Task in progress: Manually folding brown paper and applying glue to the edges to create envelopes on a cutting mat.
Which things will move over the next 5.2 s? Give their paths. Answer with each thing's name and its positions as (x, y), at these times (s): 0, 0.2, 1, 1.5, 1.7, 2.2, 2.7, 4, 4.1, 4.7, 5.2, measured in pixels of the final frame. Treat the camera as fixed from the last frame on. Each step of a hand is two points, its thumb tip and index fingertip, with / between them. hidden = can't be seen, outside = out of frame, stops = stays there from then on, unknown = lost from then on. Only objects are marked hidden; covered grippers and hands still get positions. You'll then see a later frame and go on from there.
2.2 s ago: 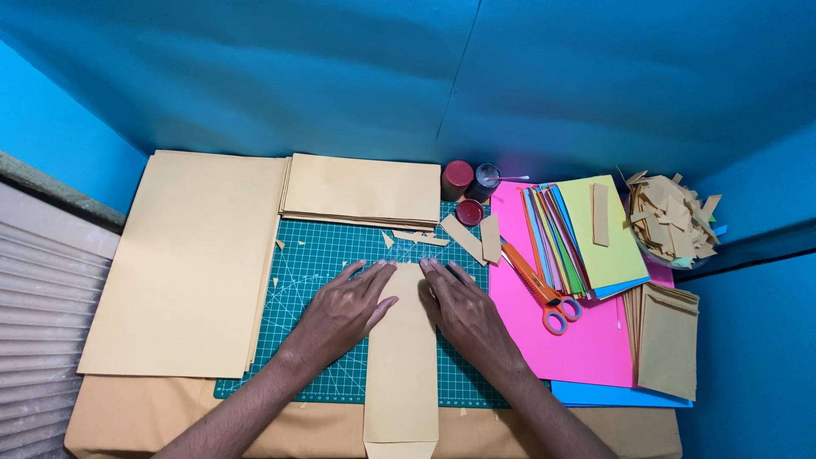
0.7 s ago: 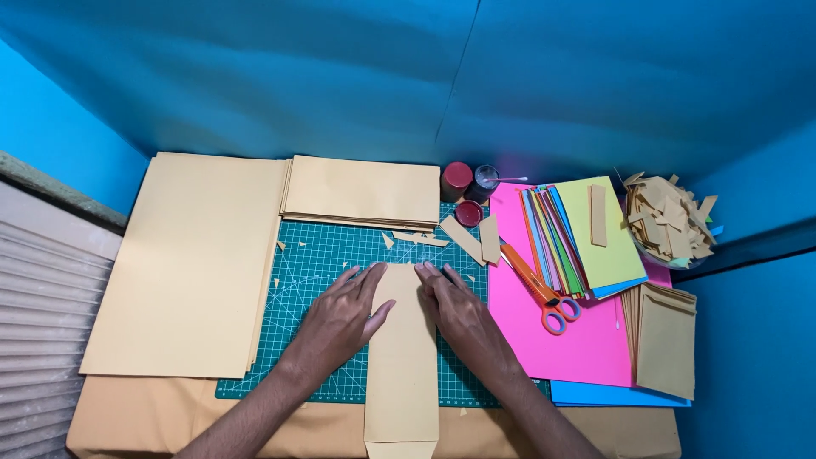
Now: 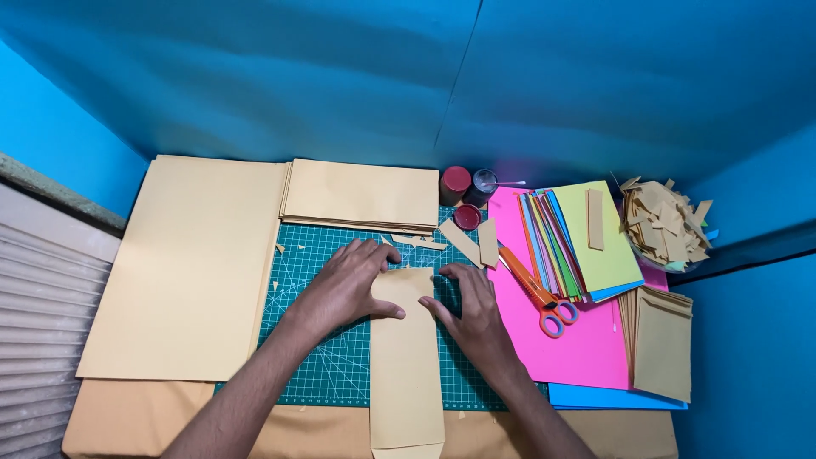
brown paper envelope with open flap: (405, 363) (407, 364) (392, 300) (408, 267) (411, 260) (409, 256) (391, 296) (367, 333) stops
left hand: (399, 317)/(398, 261) (405, 288)/(401, 273) (349, 226)/(349, 213) (374, 245)/(344, 216) (393, 276)/(379, 235) (390, 273)/(387, 253) (373, 283)/(380, 267) (403, 324)/(394, 296) (402, 323)/(394, 297) (400, 313)/(393, 293) (401, 310)/(391, 289)
right hand: (426, 301)/(440, 271) (424, 300)/(439, 271) (422, 288)/(415, 275) (438, 270)/(439, 256) (441, 267)/(441, 252) (432, 276)/(440, 252) (426, 286)/(428, 260) (412, 292)/(415, 261) stops

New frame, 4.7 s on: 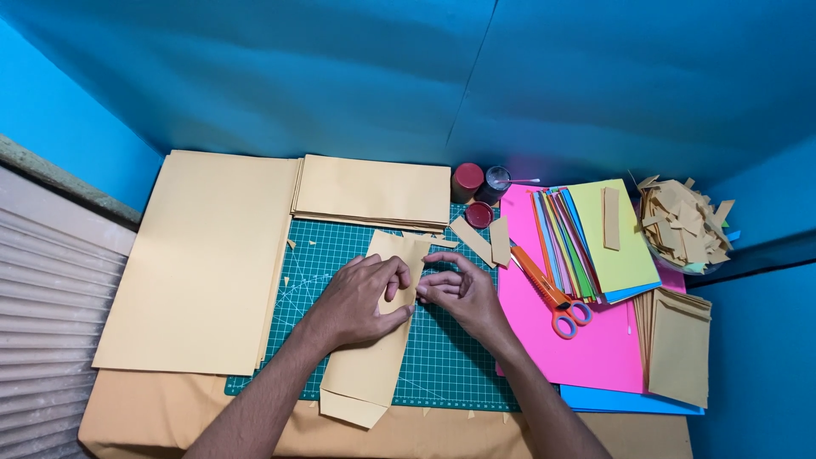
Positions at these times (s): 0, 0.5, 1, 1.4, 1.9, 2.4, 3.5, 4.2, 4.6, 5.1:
cotton swab glue applicator: (522, 180) (522, 180) (522, 180) (522, 180) (522, 180) (522, 180) (522, 180) (527, 180) (480, 244) (448, 263)
left hand: (410, 310)/(403, 290) (411, 308)/(401, 286) (409, 299)/(415, 275) (408, 302)/(419, 276) (425, 314)/(415, 276) (412, 298)/(416, 278) (415, 290)/(422, 267) (408, 286)/(414, 266) stops
right hand: (420, 294)/(425, 258) (422, 294)/(429, 257) (417, 294)/(430, 260) (425, 281)/(431, 244) (431, 273)/(421, 259) (437, 273)/(422, 262) (523, 189)/(532, 173) (532, 179)/(536, 172) (476, 246)/(478, 240) (456, 266)/(457, 257)

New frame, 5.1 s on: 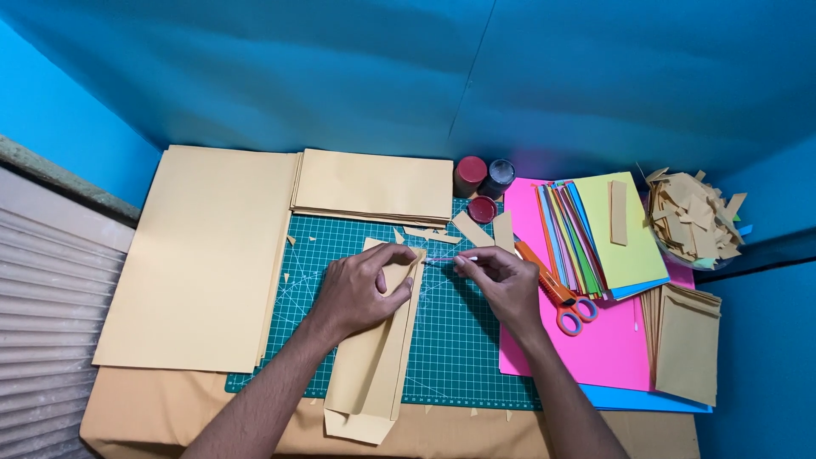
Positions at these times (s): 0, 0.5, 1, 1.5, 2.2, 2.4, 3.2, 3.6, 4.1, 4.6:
cotton swab glue applicator: (450, 259) (444, 258) (439, 262) (437, 264) (437, 269) (439, 265) (435, 274) (437, 273) (434, 278) (434, 280)
right hand: (458, 262)/(459, 253) (452, 261)/(455, 250) (452, 266)/(446, 260) (449, 267)/(443, 258) (444, 269)/(441, 263) (447, 268)/(443, 261) (442, 275)/(440, 270) (443, 274)/(440, 270) (441, 279)/(437, 274) (441, 280)/(436, 277)

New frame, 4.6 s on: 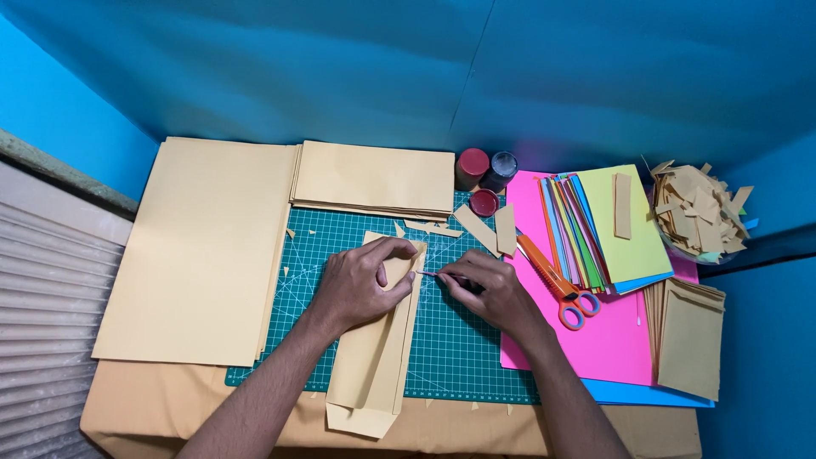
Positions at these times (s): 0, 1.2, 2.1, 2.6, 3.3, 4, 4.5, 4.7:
cotton swab glue applicator: (435, 274) (466, 266) (451, 251) (463, 248) (467, 245) (472, 243) stops
left hand: (411, 275)/(414, 252) (417, 269)/(422, 251) (424, 280)/(423, 248) (414, 265)/(425, 255) (425, 265)/(427, 255) (419, 268)/(427, 259) (390, 281)/(427, 262) (387, 288)/(425, 268)
right hand: (442, 274)/(437, 271) (470, 265)/(466, 263) (457, 253)/(454, 246) (469, 252)/(467, 248) (476, 247)/(475, 242) (481, 247)/(479, 241) stops

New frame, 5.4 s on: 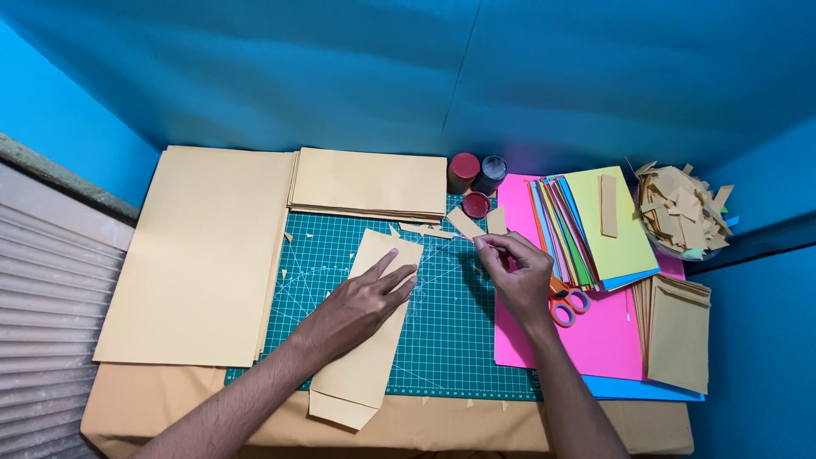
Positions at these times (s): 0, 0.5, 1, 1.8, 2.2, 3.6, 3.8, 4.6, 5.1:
cotton swab glue applicator: (471, 238) (491, 223) (513, 166) (512, 162) (519, 188) (432, 283) (434, 278) (427, 292) (426, 289)
left hand: (402, 301)/(418, 286) (407, 295)/(412, 266) (419, 303)/(419, 251) (408, 320)/(394, 294) (395, 310)/(382, 309) (388, 299)/(382, 303) stops
right hand: (480, 241)/(478, 236) (501, 228)/(499, 223) (525, 168)/(522, 168) (522, 164)/(523, 165) (524, 188)/(519, 187) (434, 282)/(431, 280) (438, 278)/(435, 275) (430, 290)/(427, 286) (431, 288)/(427, 284)

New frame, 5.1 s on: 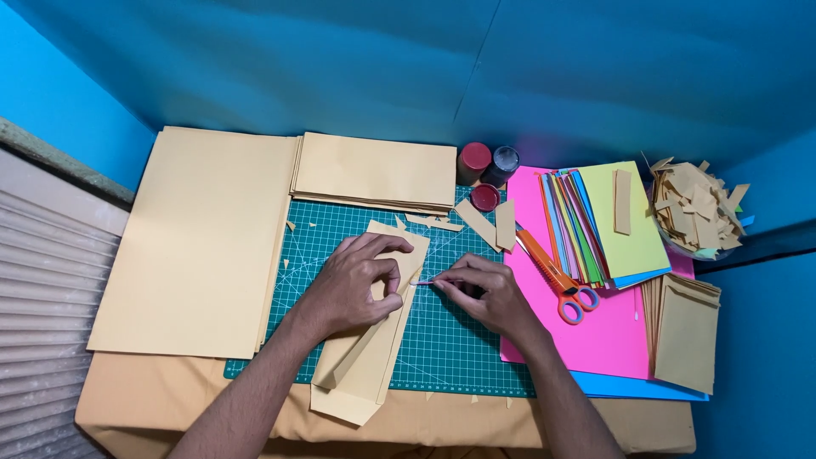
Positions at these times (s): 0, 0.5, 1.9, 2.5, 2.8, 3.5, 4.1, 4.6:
cotton swab glue applicator: (432, 283) (436, 279) (464, 268) (468, 265) (465, 263) (460, 266) (433, 287) (432, 286)
left hand: (395, 295)/(388, 299) (395, 296)/(387, 300) (420, 279)/(420, 259) (421, 336)/(414, 270) (405, 320)/(396, 291) (403, 303)/(387, 285) (402, 318)/(381, 305) (401, 313)/(382, 304)
right hand: (437, 282)/(433, 278) (443, 279)/(439, 275) (470, 267)/(465, 265) (474, 263)/(469, 261) (471, 262)/(466, 258) (464, 266)/(460, 262) (440, 284)/(437, 281) (441, 283)/(437, 280)

